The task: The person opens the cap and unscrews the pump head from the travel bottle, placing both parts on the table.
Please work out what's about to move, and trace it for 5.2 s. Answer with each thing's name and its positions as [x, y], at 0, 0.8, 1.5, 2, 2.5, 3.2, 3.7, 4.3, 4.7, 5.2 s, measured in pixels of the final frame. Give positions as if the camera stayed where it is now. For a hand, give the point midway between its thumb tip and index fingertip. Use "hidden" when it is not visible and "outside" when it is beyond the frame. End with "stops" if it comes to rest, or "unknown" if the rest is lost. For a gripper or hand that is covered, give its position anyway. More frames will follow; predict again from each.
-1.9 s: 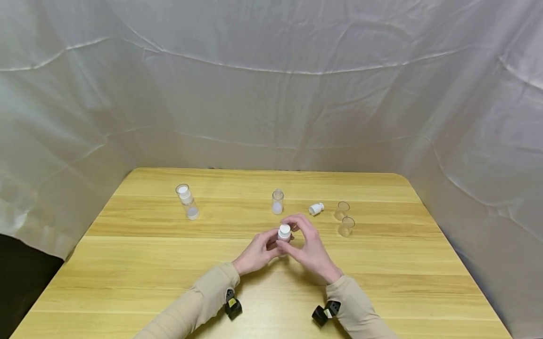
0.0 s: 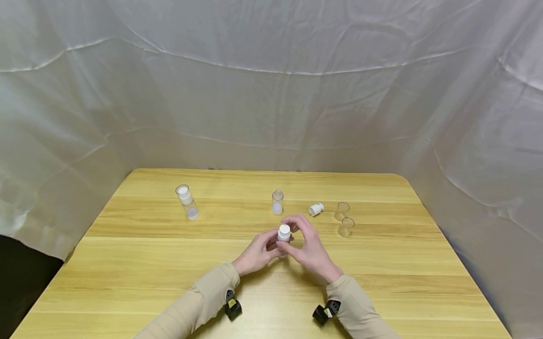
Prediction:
white pump head: [284, 234] [284, 233] [284, 233] [285, 233] [285, 233] [284, 233] [285, 230] [302, 223] [312, 224] [316, 223]
right hand: [281, 233] [280, 233] [282, 234] [282, 234] [282, 233] [281, 232] [284, 231] [302, 222] [310, 226] [314, 223]

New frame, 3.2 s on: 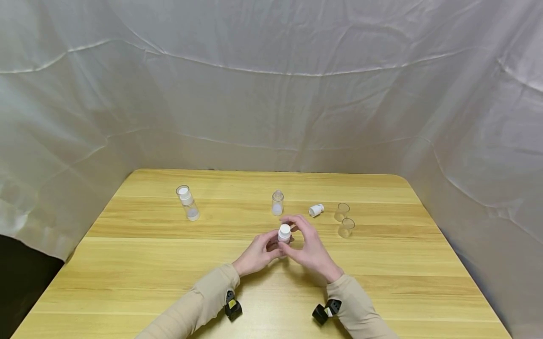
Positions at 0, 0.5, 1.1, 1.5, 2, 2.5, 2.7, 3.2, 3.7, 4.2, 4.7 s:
clear travel bottle body: [283, 249] [283, 248] [283, 246] [283, 246] [283, 246] [283, 246] [283, 246] [281, 238] [278, 224] [278, 219] [278, 218]
white pump head: [284, 234] [285, 231] [302, 224] [312, 225] [316, 223] [317, 223] [317, 223] [317, 228] stops
left hand: [292, 243] [292, 244] [292, 244] [292, 244] [292, 245] [292, 245] [292, 244] [290, 236] [287, 222] [285, 216] [284, 214]
right hand: [281, 233] [284, 231] [302, 223] [310, 227] [314, 224] [315, 222] [317, 220] [316, 222] [316, 224] stops

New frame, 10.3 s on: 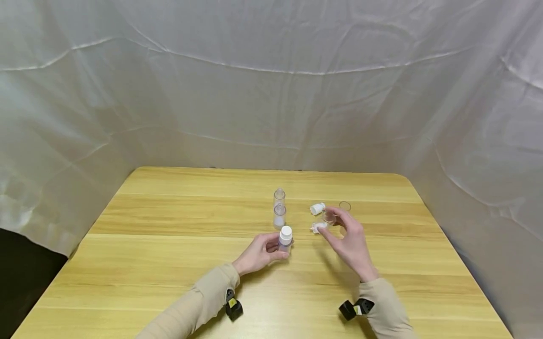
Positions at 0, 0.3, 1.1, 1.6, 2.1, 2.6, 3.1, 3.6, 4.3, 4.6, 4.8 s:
clear plastic cap: [329, 219] [346, 227] [355, 240] stops
right hand: [324, 220] [341, 226] [354, 239] [354, 240] [353, 240] [315, 228] [283, 237] stops

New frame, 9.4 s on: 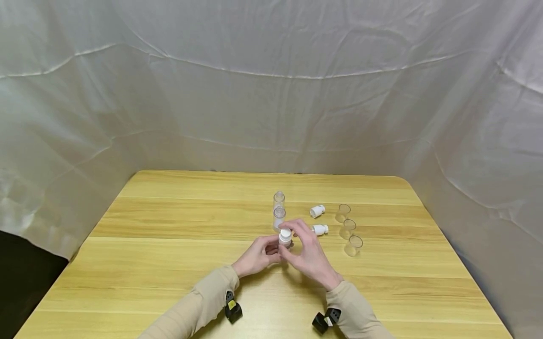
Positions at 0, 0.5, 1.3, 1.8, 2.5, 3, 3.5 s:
clear travel bottle body: [284, 252] [284, 253] [284, 249] [284, 249] [284, 249] [284, 249] [283, 239]
white pump head: [285, 237] [285, 238] [290, 229] [304, 234] [319, 244] stops
right hand: [280, 238] [280, 237] [289, 228] [304, 234] [318, 248] [318, 246] [318, 242]

